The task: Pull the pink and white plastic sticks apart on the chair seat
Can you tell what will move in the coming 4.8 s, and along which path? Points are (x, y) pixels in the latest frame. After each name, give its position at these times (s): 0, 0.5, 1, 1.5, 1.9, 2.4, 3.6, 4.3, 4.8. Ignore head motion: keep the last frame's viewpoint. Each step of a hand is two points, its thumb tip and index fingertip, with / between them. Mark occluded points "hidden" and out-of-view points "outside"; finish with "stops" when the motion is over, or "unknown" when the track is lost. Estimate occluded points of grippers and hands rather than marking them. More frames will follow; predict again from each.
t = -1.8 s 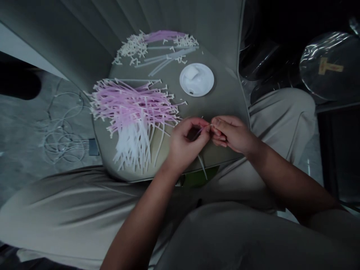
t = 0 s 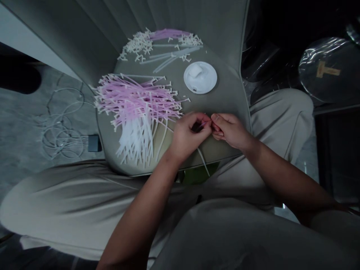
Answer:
white plastic stick with pink branches: (207, 127) (212, 124) (197, 139) (197, 139) (198, 139) (181, 158) hidden (133, 118) hidden
left hand: (208, 123)/(209, 124) (212, 122)/(214, 120) (170, 116)/(170, 110) (176, 152)/(176, 145) (173, 147)/(173, 142) (146, 159)/(144, 148) unknown
right hand: (211, 113)/(217, 129) (221, 102)/(220, 121) (249, 91)/(244, 110) (233, 108)/(228, 103) (220, 119)/(217, 118) (213, 128)/(209, 126) (241, 55)/(232, 75) (226, 65)/(244, 41) (224, 69)/(245, 44)

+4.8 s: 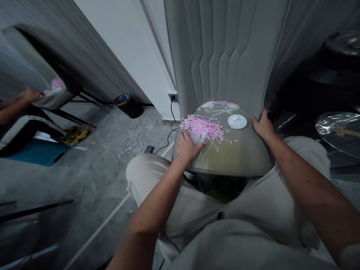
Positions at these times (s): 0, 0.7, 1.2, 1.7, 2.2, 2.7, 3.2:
left hand: (205, 143)/(186, 131) (202, 145)/(187, 143) (200, 143)/(191, 138) (195, 142)/(191, 138) (194, 142)/(190, 139) unknown

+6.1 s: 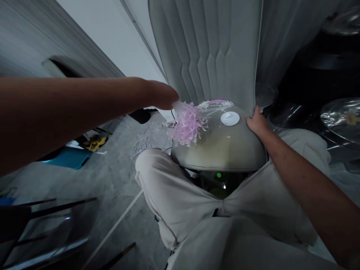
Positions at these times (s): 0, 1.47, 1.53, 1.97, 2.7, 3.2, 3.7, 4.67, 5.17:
bundle of pink and white plastic sticks: (187, 121) (184, 101) (187, 102) (194, 98) (193, 92) (193, 114) (186, 115) (178, 124) (174, 129)
left hand: (170, 109)/(168, 109) (169, 78)/(173, 82) (169, 77)/(174, 81) (175, 66)/(182, 69) (169, 56)/(177, 58) (168, 103)/(171, 103) (167, 118)/(167, 114) unknown
right hand: (246, 117)/(257, 107) (247, 117)/(250, 118) (247, 118)/(251, 118) (248, 119)/(252, 118) (249, 119)/(255, 116) (250, 120)/(256, 118) (255, 118)/(257, 115) (178, 131)/(178, 142) (165, 122)/(170, 133)

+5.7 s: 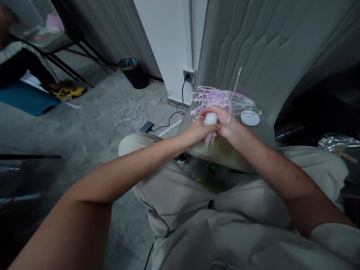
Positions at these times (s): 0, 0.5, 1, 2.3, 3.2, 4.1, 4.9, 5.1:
bundle of pink and white plastic sticks: (214, 110) (220, 108) (206, 111) (208, 132) (216, 135) (216, 133) (214, 136) (214, 136)
left hand: (219, 127)/(216, 130) (193, 133)/(195, 134) (190, 119)/(191, 117) (193, 116)/(194, 115) (211, 126)/(211, 118) (207, 125)/(211, 120) (208, 104)/(211, 102) (210, 103)/(209, 103)
right hand: (204, 111)/(203, 113) (213, 112)/(216, 112) (199, 115)/(201, 116) (200, 139)/(198, 139) (209, 145)/(207, 147) (221, 152)/(218, 155) (238, 140)/(244, 146) (249, 139)/(245, 142)

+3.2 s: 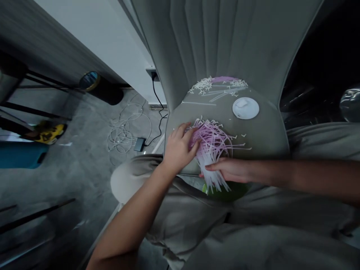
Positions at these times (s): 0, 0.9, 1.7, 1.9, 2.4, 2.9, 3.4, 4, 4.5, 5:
white plastic stick with connector: (200, 103) (200, 103) (200, 103) (200, 103) (200, 98) (219, 102) (237, 133) (242, 131) (249, 138) (249, 139)
left hand: (199, 141)/(197, 129) (194, 141)/(198, 131) (189, 107)/(192, 102) (191, 104)/(191, 103) (187, 99)/(187, 96) (209, 107)/(212, 106) (238, 134)/(243, 126) (238, 124)/(235, 123) (244, 139)/(246, 138) (242, 138)/(241, 136)
right hand: (204, 167)/(203, 171) (221, 172)/(220, 174) (238, 156)/(249, 164) (254, 155)/(250, 159) (265, 134)/(284, 140) (280, 78)/(267, 101) (234, 143)/(233, 156) (237, 141)/(237, 151) (247, 135)/(248, 146) (245, 127)/(252, 141)

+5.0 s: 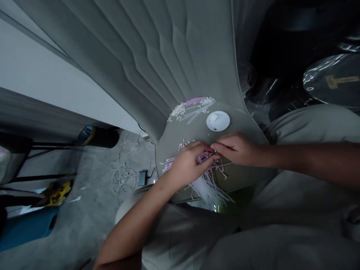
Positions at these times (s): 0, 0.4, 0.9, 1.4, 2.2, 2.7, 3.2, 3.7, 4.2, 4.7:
white plastic stick with connector: (222, 154) (236, 121) (272, 87) (237, 121) (236, 168) (231, 157) (230, 159) stops
thin pink plastic stick: hidden hidden hidden (199, 127) (222, 163) (216, 153) stops
left hand: (214, 155)/(214, 154) (191, 101)/(190, 101) (191, 99)/(187, 99) (209, 121)/(203, 122) (226, 168)/(233, 172) (215, 153)/(221, 161) (218, 154)/(225, 160) stops
right hand: (211, 146)/(225, 155) (218, 100)/(225, 121) (266, 34)/(257, 76) (218, 98)/(224, 121) (222, 150)/(231, 168) (219, 140)/(226, 157) (219, 142)/(226, 157) (218, 143)/(226, 158) stops

